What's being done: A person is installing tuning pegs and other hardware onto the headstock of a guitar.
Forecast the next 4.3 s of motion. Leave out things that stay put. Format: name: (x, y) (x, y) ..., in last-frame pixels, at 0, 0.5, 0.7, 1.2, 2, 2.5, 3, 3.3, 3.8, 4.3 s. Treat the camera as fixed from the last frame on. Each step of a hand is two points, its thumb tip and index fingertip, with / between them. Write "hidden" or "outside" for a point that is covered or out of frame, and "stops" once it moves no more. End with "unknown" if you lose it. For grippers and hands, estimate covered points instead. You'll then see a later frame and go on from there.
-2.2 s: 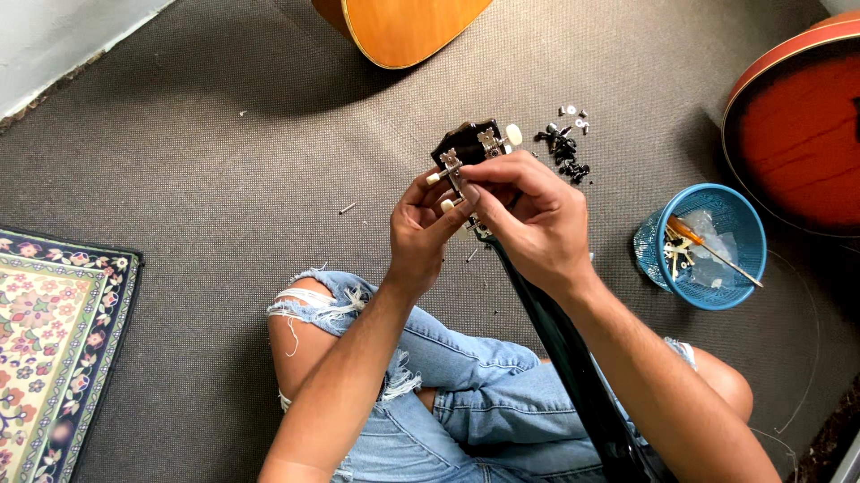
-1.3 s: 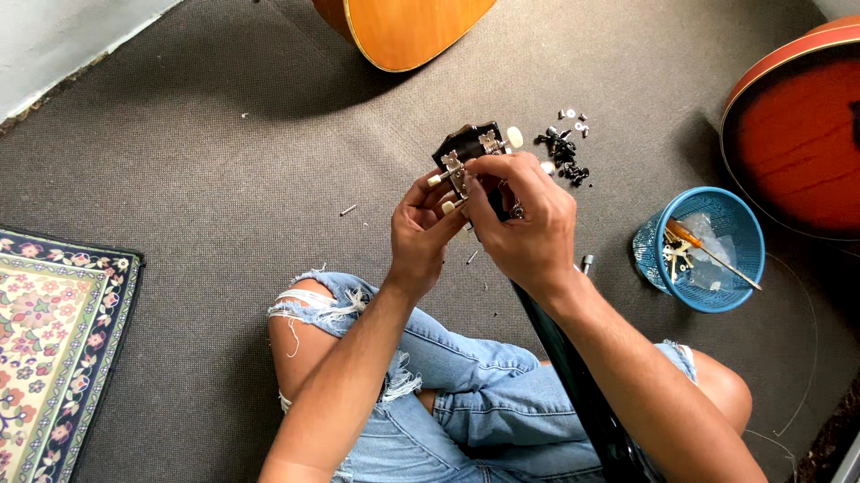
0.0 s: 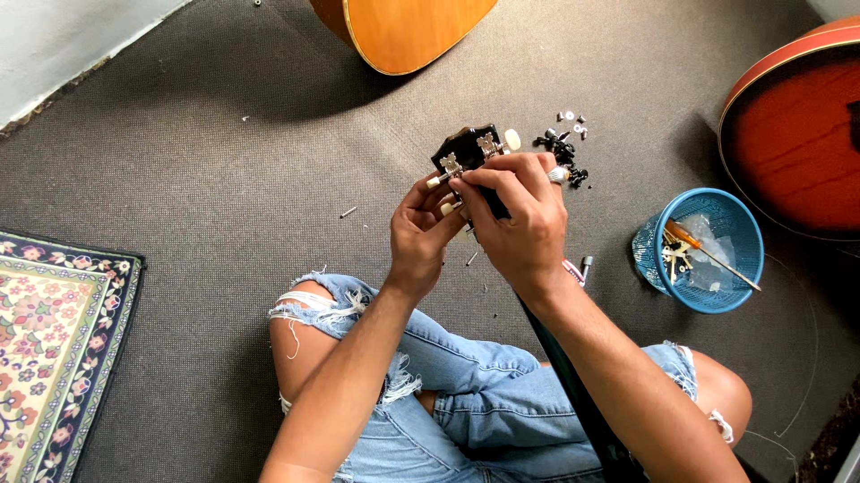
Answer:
small metal tuner gear: hidden hidden hidden hidden hidden (549, 166) (465, 182) hidden hidden hidden
right hand: (458, 174)/(466, 175) (504, 169)/(498, 170) (539, 183)/(535, 180) (519, 309)/(519, 306) (517, 286)/(510, 268) (552, 179)/(556, 163) (470, 187)/(466, 181) (459, 181)/(460, 176) (458, 180)/(457, 172) (460, 181)/(464, 180)

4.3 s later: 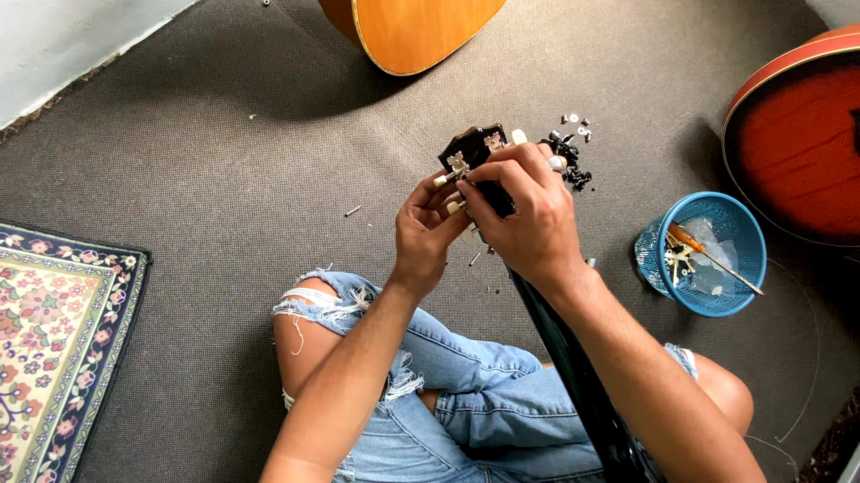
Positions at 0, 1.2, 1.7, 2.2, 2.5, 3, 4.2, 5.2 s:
black guitar: (546, 315) (543, 317) (544, 318) (542, 319) (543, 327) (567, 363) (556, 345) (553, 324)
left hand: (475, 213)/(453, 176) (474, 213)/(452, 173) (474, 213)/(453, 174) (474, 213)/(453, 175) (473, 212)/(452, 175) (462, 211)/(447, 178) (453, 182)/(449, 182) (459, 185)/(451, 178)
right hand: (467, 180)/(470, 179) (465, 182)/(464, 171) (466, 182)/(463, 175) (465, 178)/(465, 176) (463, 178)/(464, 179) (451, 217)/(460, 178) (465, 249)/(483, 187) (499, 293)/(512, 286)

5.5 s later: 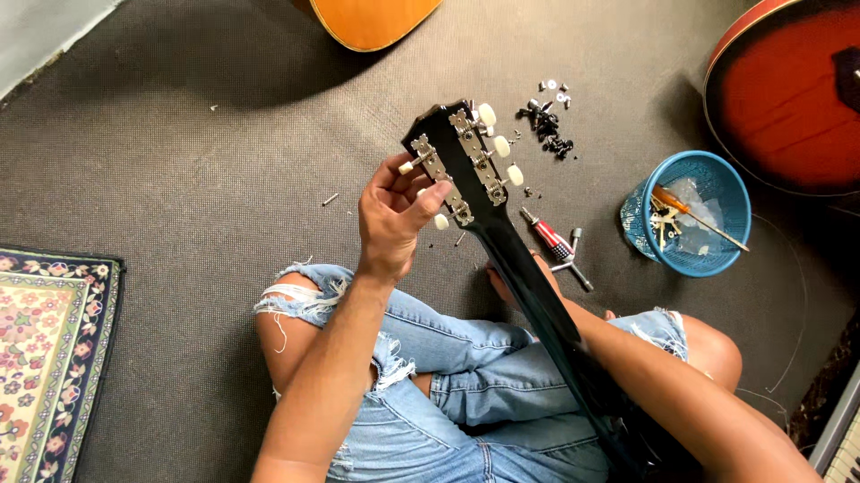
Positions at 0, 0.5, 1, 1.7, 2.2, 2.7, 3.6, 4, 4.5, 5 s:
small metal tuner gear: hidden (561, 139) (423, 161) (424, 162) (424, 163) hidden hidden hidden hidden hidden
right hand: (493, 264)/(495, 258) (555, 149)/(562, 142) (435, 163)/(431, 162) (435, 165)/(429, 161) (439, 162)/(428, 163) (444, 167)/(429, 169) (485, 146)/(475, 139) (475, 209)/(476, 201) (407, 220)/(410, 198) (480, 205)/(480, 202)

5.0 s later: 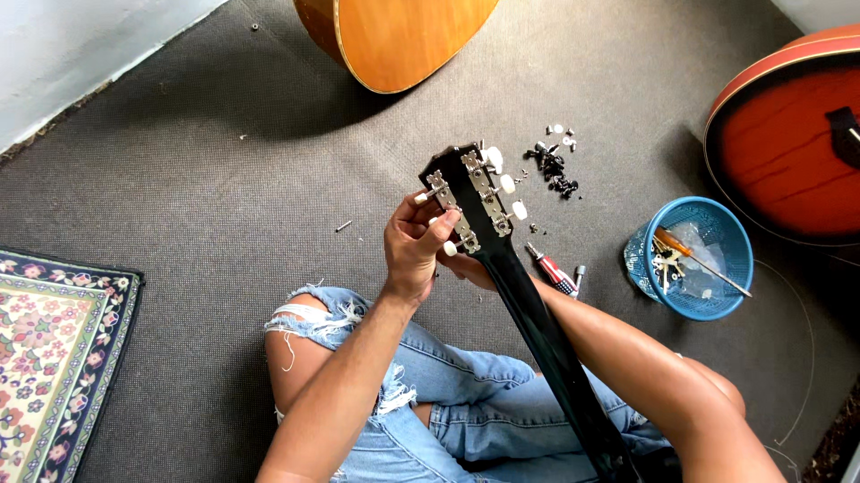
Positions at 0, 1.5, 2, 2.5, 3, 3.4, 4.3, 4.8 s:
right hand: (490, 239)/(489, 236) (454, 190)/(447, 194) (454, 198)/(447, 201) (449, 199)/(446, 197) (449, 199)/(445, 195) (450, 198)/(445, 197) (450, 201)/(447, 197) (456, 206)/(448, 204)

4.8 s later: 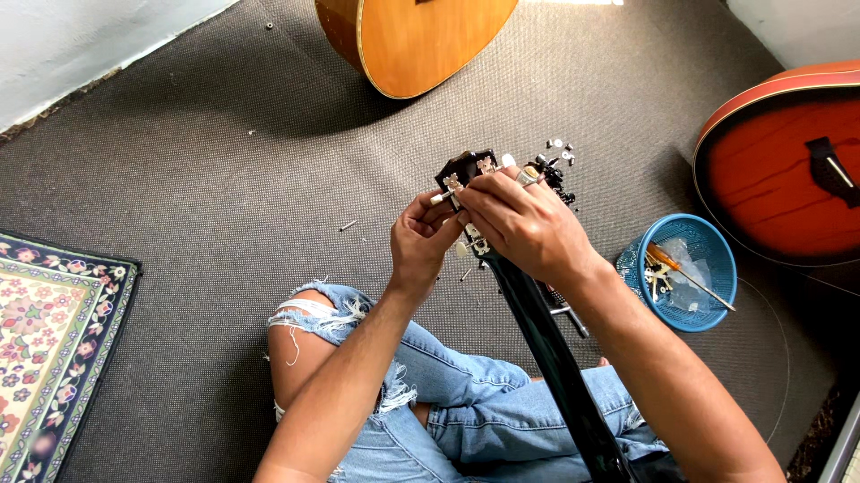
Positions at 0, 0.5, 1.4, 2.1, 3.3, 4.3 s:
right hand: (472, 206)/(464, 204) (475, 201)/(466, 197) (533, 326)/(521, 315) (529, 278)/(524, 267) (466, 193)/(469, 191) (555, 201)/(553, 193)

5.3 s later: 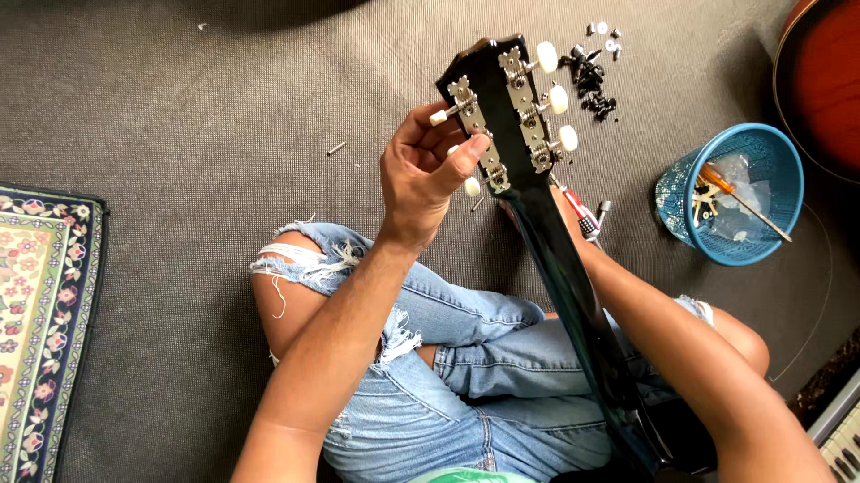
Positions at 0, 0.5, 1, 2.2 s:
small metal tuner gear: hidden hidden (485, 131) (460, 124)
left hand: (484, 145)/(455, 108) (485, 160)/(458, 114) (463, 144)/(448, 120) (464, 141)/(452, 114)
right hand: (542, 213)/(544, 209) (575, 151)/(581, 145) (490, 133)/(501, 124) (478, 117)/(476, 114)

